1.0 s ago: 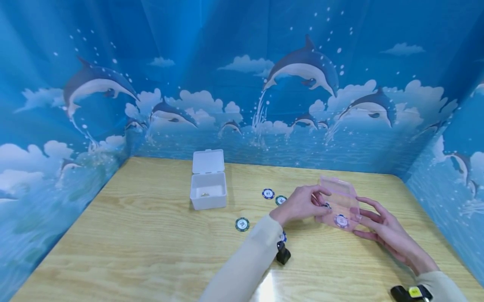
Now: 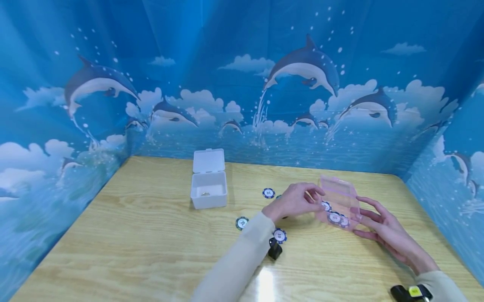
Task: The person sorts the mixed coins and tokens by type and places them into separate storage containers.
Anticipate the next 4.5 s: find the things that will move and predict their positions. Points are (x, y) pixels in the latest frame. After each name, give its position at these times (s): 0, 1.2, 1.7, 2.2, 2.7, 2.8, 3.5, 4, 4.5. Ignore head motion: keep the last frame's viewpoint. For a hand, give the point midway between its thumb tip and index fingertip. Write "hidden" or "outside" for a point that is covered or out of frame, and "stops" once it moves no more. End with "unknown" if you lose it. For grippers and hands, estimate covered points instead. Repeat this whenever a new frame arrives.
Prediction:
black poker chip: hidden (282, 213) (282, 213) (282, 212) (280, 211) (280, 211) (277, 213) (278, 209) (284, 200)
left hand: (324, 203) (289, 207) (284, 213) (283, 214) (280, 214) (280, 214) (279, 217) (281, 213) (288, 204)

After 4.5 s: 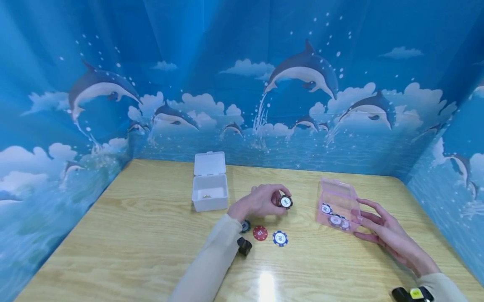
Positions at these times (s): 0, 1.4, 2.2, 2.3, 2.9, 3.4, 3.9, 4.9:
black poker chip: (285, 202) (307, 201) (325, 201) (327, 201) (330, 201) (326, 207) (329, 211) (329, 211)
left hand: (288, 206) (310, 205) (329, 206) (331, 205) (334, 204) (334, 205) (329, 206) (305, 206)

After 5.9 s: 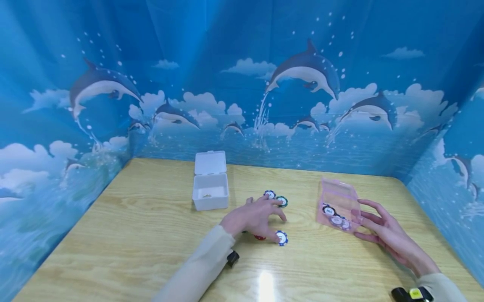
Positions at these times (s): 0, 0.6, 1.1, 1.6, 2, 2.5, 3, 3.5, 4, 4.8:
blue and white poker chip: (281, 238) (280, 238) (281, 235) (280, 234) (280, 235) (280, 232) (286, 224) (293, 221) (301, 217) (316, 209)
left hand: (284, 232) (280, 240) (279, 238) (281, 237) (280, 238) (281, 236) (286, 229) (294, 225) (303, 222) (319, 212)

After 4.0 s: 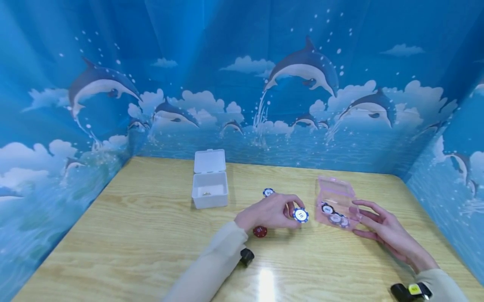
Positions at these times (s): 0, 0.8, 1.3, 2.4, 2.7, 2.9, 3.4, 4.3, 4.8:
blue and white poker chip: (300, 215) (315, 207) (322, 202) (327, 213) stops
left hand: (302, 219) (317, 210) (324, 206) (333, 204) (332, 205) (331, 205) (320, 201) (291, 199) (283, 199)

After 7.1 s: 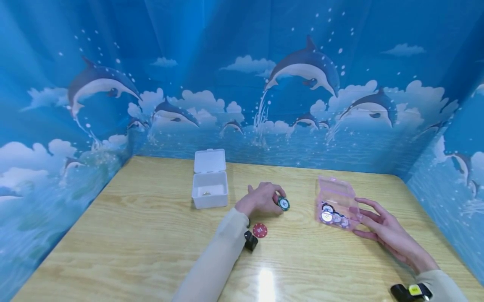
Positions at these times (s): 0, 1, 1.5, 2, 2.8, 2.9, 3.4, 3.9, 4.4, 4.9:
green poker chip: (284, 204) (283, 200) (285, 193) (291, 190) (311, 195) (315, 196) (325, 201) (323, 202) (320, 210) (320, 213)
left hand: (283, 206) (285, 204) (287, 196) (294, 193) (315, 197) (319, 198) (328, 204) (327, 205) (326, 205) (319, 202)

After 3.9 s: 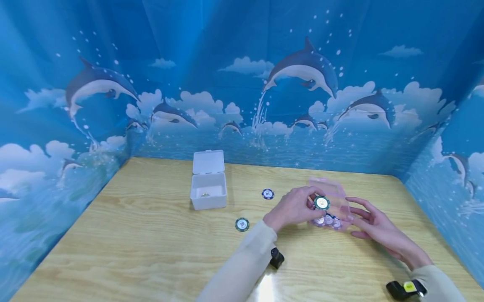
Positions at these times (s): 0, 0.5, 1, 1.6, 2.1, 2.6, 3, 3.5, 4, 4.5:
green poker chip: (321, 203) (319, 211) stops
left hand: (325, 206) (324, 206) (317, 203) (297, 194) (283, 191) (271, 192) (270, 194) (269, 197) (271, 196) (270, 200)

